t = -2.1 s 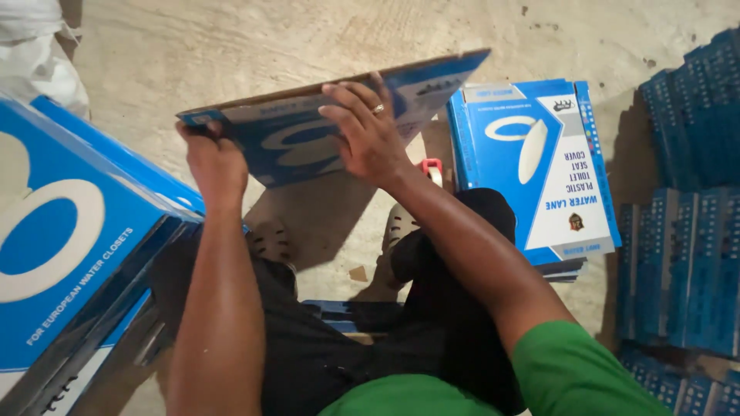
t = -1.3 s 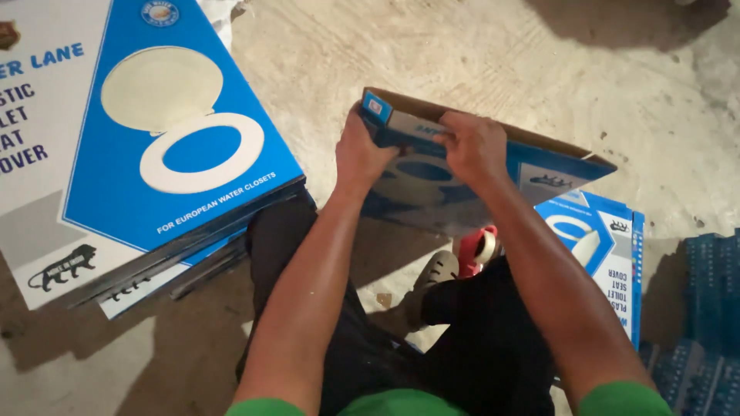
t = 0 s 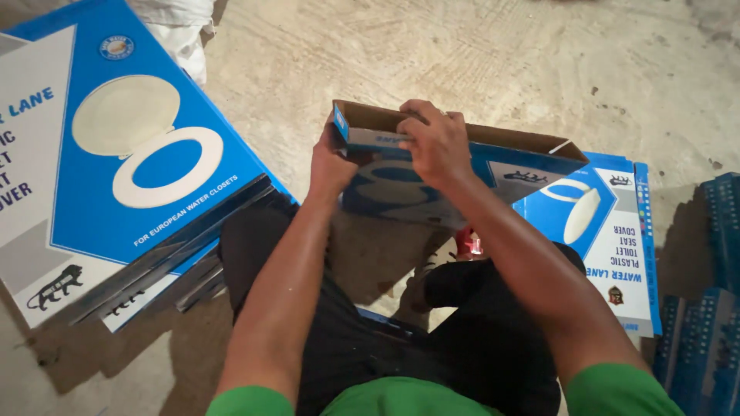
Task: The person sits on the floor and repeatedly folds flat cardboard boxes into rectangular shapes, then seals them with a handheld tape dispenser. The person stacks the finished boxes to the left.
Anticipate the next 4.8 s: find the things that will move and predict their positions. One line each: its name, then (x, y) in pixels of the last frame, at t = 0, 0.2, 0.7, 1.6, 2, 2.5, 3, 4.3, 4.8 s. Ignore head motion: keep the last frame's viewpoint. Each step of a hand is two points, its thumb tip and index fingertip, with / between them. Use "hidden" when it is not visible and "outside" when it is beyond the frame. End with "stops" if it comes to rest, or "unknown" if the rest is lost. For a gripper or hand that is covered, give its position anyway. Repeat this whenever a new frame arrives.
blue and white toilet seat cover box: (439, 171) (441, 172) (429, 172) (410, 161) (417, 168) (411, 176) (405, 176) (409, 175) (423, 169)
left hand: (377, 155)/(344, 111) (374, 157)/(360, 119) (351, 154)/(346, 136) (331, 131)/(298, 97) (331, 120)/(320, 111) (330, 129)/(316, 109) (328, 130)/(316, 114) (418, 174)/(437, 128) (424, 166)/(444, 138)
right hand: (403, 144)/(402, 133) (403, 143)/(403, 131) (530, 184)/(544, 145) (499, 166)/(533, 135) (524, 147)/(522, 143) (497, 150)/(530, 112) (443, 151)/(455, 136) (492, 162)/(513, 136) (499, 165)/(505, 144)

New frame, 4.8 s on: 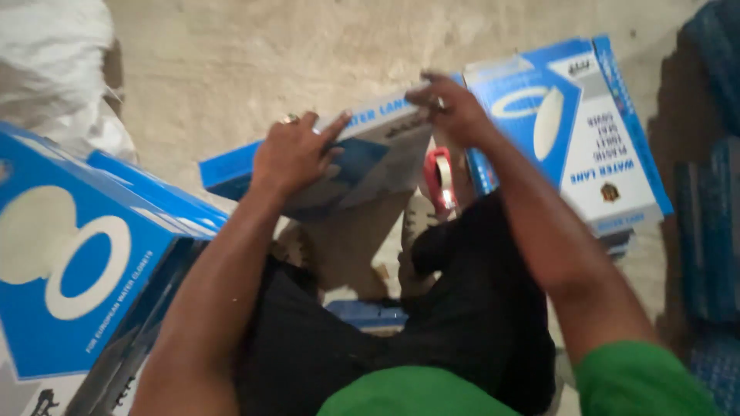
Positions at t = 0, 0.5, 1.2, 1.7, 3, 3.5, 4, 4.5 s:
blue and white toilet seat cover box: (341, 156) (350, 134) (356, 134) (354, 134) (354, 142) (340, 153) (342, 153) (340, 159)
left hand: (341, 153)/(349, 115) (340, 141)/(350, 102) (350, 148)/(361, 104) (348, 147)/(358, 102) (358, 147)/(370, 107) (356, 153)/(368, 117) stops
right hand: (429, 112)/(425, 86) (464, 199)/(469, 195) (455, 178)/(462, 183) (458, 175)/(466, 180) (486, 162)/(481, 169) (423, 112)/(423, 122) (416, 125)/(456, 96) (412, 138)/(433, 87)

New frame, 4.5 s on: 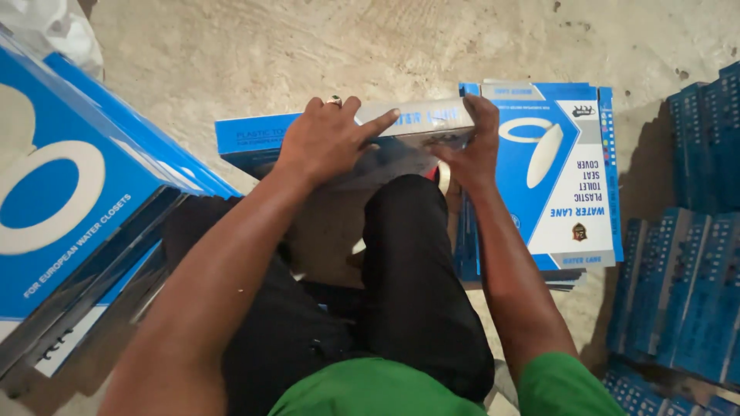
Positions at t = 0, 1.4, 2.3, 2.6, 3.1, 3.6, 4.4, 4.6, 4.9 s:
blue and white toilet seat cover box: (356, 144) (369, 106) (357, 116) (346, 118) (317, 115) (364, 110) (336, 119) stops
left hand: (371, 143)/(398, 113) (269, 137)/(272, 97) (266, 142)/(274, 103) (265, 143)/(271, 102) (223, 138)/(235, 103) (265, 135)/(280, 96) (283, 137)/(292, 100) (286, 135)/(290, 99) (285, 135)/(286, 99)
right hand: (434, 141)/(471, 94) (460, 208)/(466, 207) (467, 194)/(470, 198) (463, 197)/(468, 207) (453, 208)/(455, 211) (454, 220)/(458, 219) (325, 105)/(333, 115) (322, 108)/(336, 120) (325, 112)/(368, 99)

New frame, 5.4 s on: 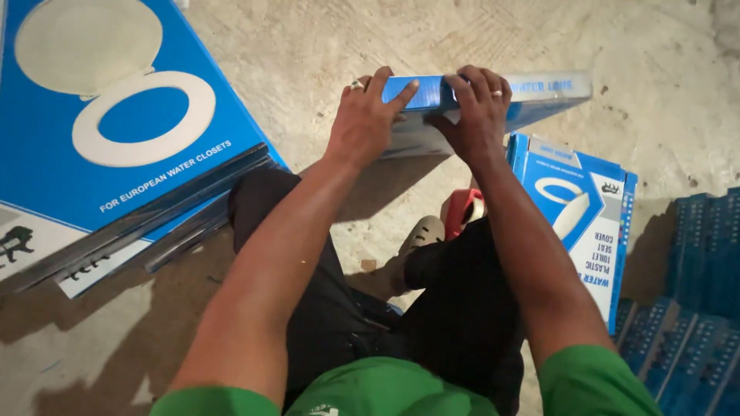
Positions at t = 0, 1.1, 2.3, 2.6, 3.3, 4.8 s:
blue and white toilet seat cover box: (460, 112) (436, 114) (87, 43) (116, 100) stops
blue and white toilet seat cover box: (572, 229) (572, 229) (572, 229) (572, 229) (582, 242) (463, 134)
left hand: (396, 115)/(416, 84) (453, 130)/(451, 90) (132, 170)/(149, 169) (194, 198)/(222, 212) (360, 181)/(342, 172) (382, 105)/(326, 67)
right hand: (431, 122)/(450, 75) (496, 191)/(496, 194) (508, 196)/(512, 191) (560, 232)/(582, 236) (502, 296)/(516, 288) (562, 198)/(571, 179)

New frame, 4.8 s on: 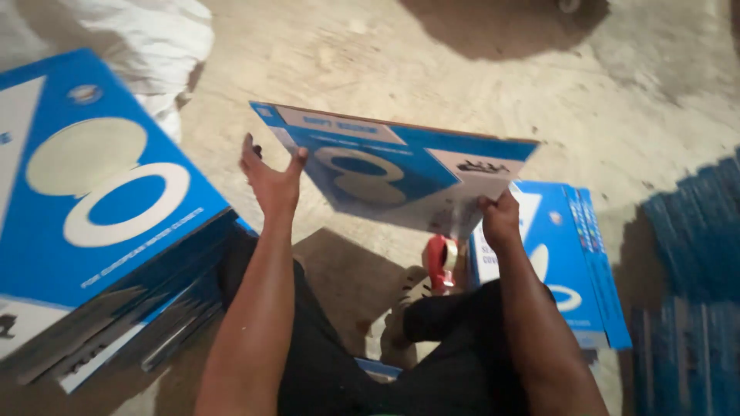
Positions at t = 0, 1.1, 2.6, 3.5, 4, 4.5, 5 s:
blue and white toilet seat cover box: (393, 168) (374, 175) (349, 179) (390, 169) (403, 153) (404, 149) (388, 154)
left hand: (308, 149)/(257, 128) (313, 147)/(275, 153) (339, 178)/(292, 139) (322, 178)/(300, 151) (306, 173)/(297, 143) (311, 170)/(302, 142) (300, 162)/(273, 130)
right hand: (483, 199)/(484, 182) (415, 189)/(422, 157) (358, 167)/(358, 154) (520, 157)/(542, 106) (482, 183)/(481, 160) (478, 183)/(479, 163) (458, 168)/(486, 143)

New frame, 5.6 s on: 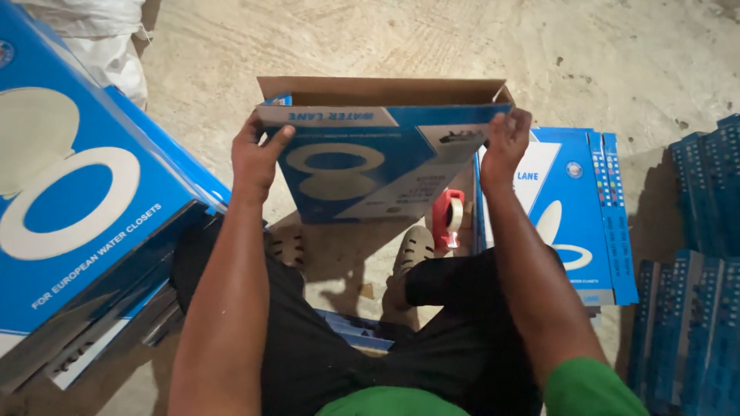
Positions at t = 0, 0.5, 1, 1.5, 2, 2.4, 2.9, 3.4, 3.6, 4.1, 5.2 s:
blue and white toilet seat cover box: (379, 153) (379, 149) (380, 154) (390, 169) (381, 163) (387, 169) (384, 162) (388, 168) (384, 163) (380, 145) (398, 142)
left hand: (293, 129)/(275, 105) (293, 127)/(275, 105) (288, 114)/(254, 101) (301, 126)/(283, 97) (295, 127)/(290, 103) (326, 131)/(300, 71) (354, 144)/(366, 118) (379, 163)/(392, 115) (402, 164)/(415, 114) (402, 145)/(424, 114) (409, 148)/(425, 114)
right hand: (496, 114)/(507, 109) (497, 115)/(491, 108) (480, 123)/(504, 116) (477, 136)/(481, 121) (416, 134)/(422, 106) (407, 144)/(409, 122) (398, 158)/(393, 115) (443, 162)/(451, 113) (443, 161)/(450, 117) (479, 198)/(484, 191) (458, 218)/(459, 221)

